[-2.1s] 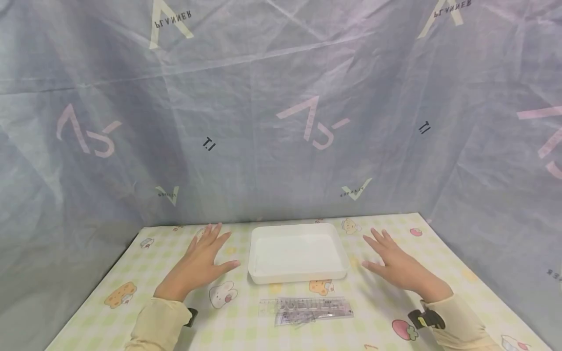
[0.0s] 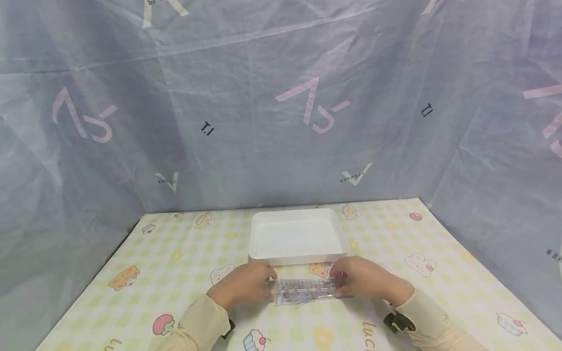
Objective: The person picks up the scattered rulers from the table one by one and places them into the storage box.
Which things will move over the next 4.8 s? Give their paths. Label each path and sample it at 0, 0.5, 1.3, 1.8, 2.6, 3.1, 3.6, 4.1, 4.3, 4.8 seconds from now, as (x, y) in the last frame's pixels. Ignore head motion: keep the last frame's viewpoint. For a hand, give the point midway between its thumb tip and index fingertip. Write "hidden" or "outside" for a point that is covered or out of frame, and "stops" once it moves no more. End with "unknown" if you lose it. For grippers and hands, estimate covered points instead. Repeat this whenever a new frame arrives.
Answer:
long clear straight ruler: (303, 285) (303, 285) (301, 268) (300, 260) (294, 241) (293, 244) (293, 245) (292, 245) (293, 246) (292, 250)
left hand: (276, 290) (279, 291) (272, 270) (266, 265) (265, 243) (263, 247) (262, 245) (262, 244) (262, 245) (263, 251)
right hand: (335, 288) (334, 289) (332, 270) (332, 262) (327, 244) (323, 245) stops

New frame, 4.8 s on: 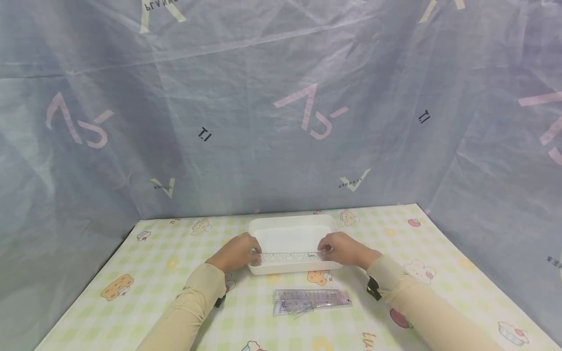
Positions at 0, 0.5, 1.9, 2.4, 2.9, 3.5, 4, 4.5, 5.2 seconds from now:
left hand: (261, 258) (261, 257) (263, 266) (288, 279) (288, 292) (285, 302) (284, 302) (284, 303) (284, 298)
right hand: (321, 254) (321, 253) (330, 257) (322, 270) (321, 284) (324, 295) stops

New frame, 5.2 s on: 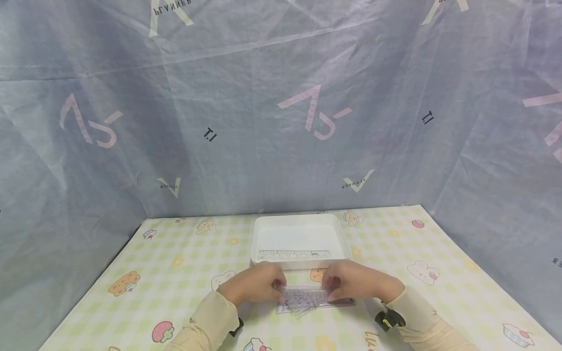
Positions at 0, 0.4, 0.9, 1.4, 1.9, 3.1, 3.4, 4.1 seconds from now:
short clear straight ruler: (306, 292) (304, 281) (302, 266) (300, 256) (300, 252) (297, 253) stops
left hand: (286, 296) (284, 282) (278, 268) (276, 259) (275, 254) stops
right hand: (327, 295) (327, 285) (328, 272) (326, 260) (329, 255) (324, 253) stops

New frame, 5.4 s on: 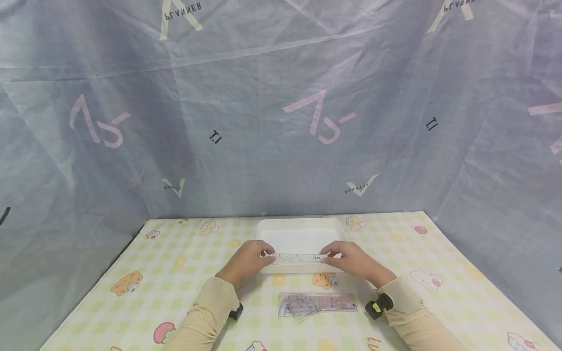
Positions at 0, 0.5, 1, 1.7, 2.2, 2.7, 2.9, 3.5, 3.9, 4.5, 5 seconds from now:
left hand: (275, 257) (274, 250) (287, 262) (296, 288) (292, 298) (292, 301) (292, 301) (291, 298) stops
right hand: (323, 258) (324, 255) (321, 263) (324, 293) (325, 297) (326, 299) (326, 299) (325, 297) (325, 297) (327, 301) (330, 292)

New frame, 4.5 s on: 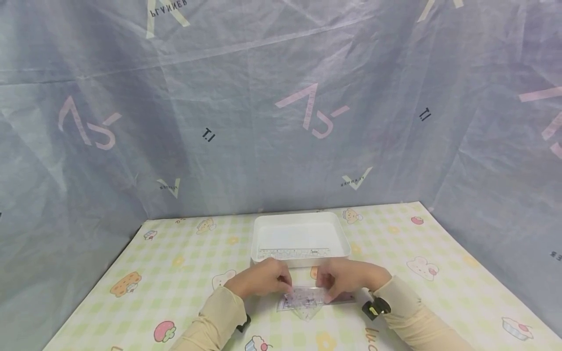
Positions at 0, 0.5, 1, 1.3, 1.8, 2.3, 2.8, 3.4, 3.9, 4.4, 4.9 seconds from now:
clear triangular set square: (305, 301) (307, 295) (308, 282) (307, 271) (306, 256) (305, 253) (304, 244) (293, 236) (294, 243) (294, 244) (296, 252)
left hand: (292, 292) (290, 290) (292, 284) (293, 274) (288, 264) (286, 260) (284, 253) (273, 243) (274, 246) (274, 252) (274, 257)
right hand: (324, 295) (327, 285) (325, 272) (324, 259) (324, 245) (324, 242) (326, 237) (325, 243) (324, 251) stops

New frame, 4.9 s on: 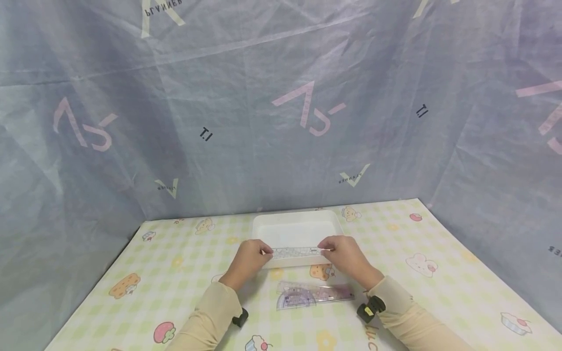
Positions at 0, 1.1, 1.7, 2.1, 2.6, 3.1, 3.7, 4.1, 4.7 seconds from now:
clear narrow set square: (304, 289) (304, 289) (304, 289) (304, 289) (304, 289) (303, 287) (300, 274) (298, 272) (295, 255)
left hand: (272, 256) (285, 258) (293, 287) (289, 293) (288, 293) (287, 289) (282, 281) (278, 276) (274, 260)
right hand: (321, 251) (317, 248) (320, 285) (330, 298) (331, 297) (328, 292) (323, 274) (321, 273) (318, 257)

